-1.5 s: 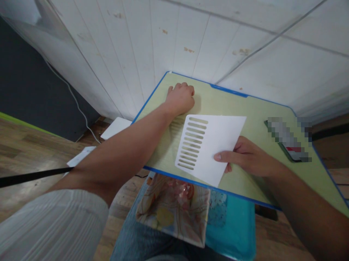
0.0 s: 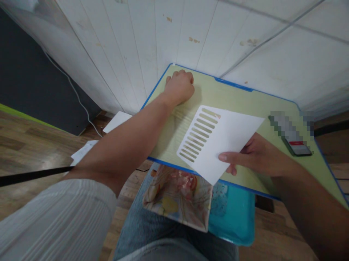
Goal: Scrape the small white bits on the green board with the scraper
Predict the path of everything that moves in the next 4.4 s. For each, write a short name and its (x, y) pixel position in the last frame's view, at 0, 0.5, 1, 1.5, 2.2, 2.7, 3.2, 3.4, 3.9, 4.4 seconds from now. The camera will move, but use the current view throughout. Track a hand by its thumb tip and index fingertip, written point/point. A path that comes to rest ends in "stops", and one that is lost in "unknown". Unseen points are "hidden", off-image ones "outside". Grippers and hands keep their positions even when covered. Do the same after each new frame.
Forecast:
white slotted plastic scraper: (217, 141) (228, 136) (254, 142) (236, 139) (265, 94) (254, 94) (263, 95) (252, 100) (262, 132) (269, 145)
left hand: (193, 88)/(196, 81) (187, 88)/(190, 82) (191, 91)/(194, 83) (192, 90)/(195, 82) (185, 89)/(190, 89) (185, 88)/(189, 89) (185, 88)/(189, 89) (186, 89)/(191, 88) (187, 89)/(191, 88) (189, 88)/(191, 88)
right hand: (215, 158)/(224, 161) (206, 149)/(214, 159) (231, 152)/(240, 161) (219, 152)/(230, 170) (249, 104)/(254, 109) (241, 100)/(245, 112) (242, 104)/(246, 115) (238, 111)/(246, 121) (254, 143)/(257, 155) (262, 151)/(263, 164)

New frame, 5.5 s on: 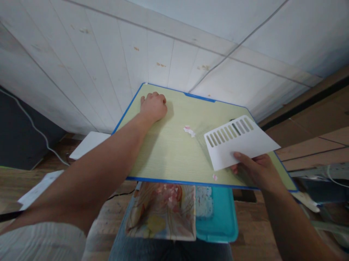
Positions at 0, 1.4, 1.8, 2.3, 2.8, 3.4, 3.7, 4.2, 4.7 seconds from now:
white slotted plastic scraper: (239, 142) (232, 113) (211, 106) (212, 108) (206, 112) (208, 112) (192, 119) (231, 142) (237, 152)
small white and pink paper scraps: (190, 131) (190, 131) (190, 131) (191, 135) (190, 139) (188, 140) (177, 148) (195, 147) (196, 139)
right hand: (231, 153)/(235, 167) (217, 123)/(218, 134) (199, 115)/(203, 125) (199, 116)/(203, 126) (196, 118)/(201, 129) (194, 122)/(199, 131) (182, 130)/(189, 142) (220, 156)/(225, 169) (232, 162)/(235, 176)

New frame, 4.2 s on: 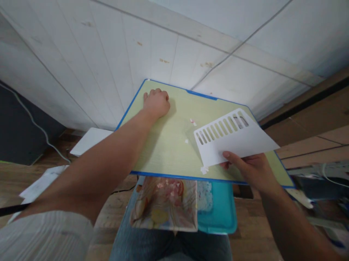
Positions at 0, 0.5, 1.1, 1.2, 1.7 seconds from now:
white slotted plastic scraper: (233, 139) (238, 148) (244, 148) (246, 146) (250, 155)
small white and pink paper scraps: (197, 144) (198, 136) (195, 132) stops
right hand: (223, 152)/(227, 165) (234, 158)/(236, 171) (234, 159)/(236, 172) (235, 156)/(236, 169) (242, 162)/(242, 178)

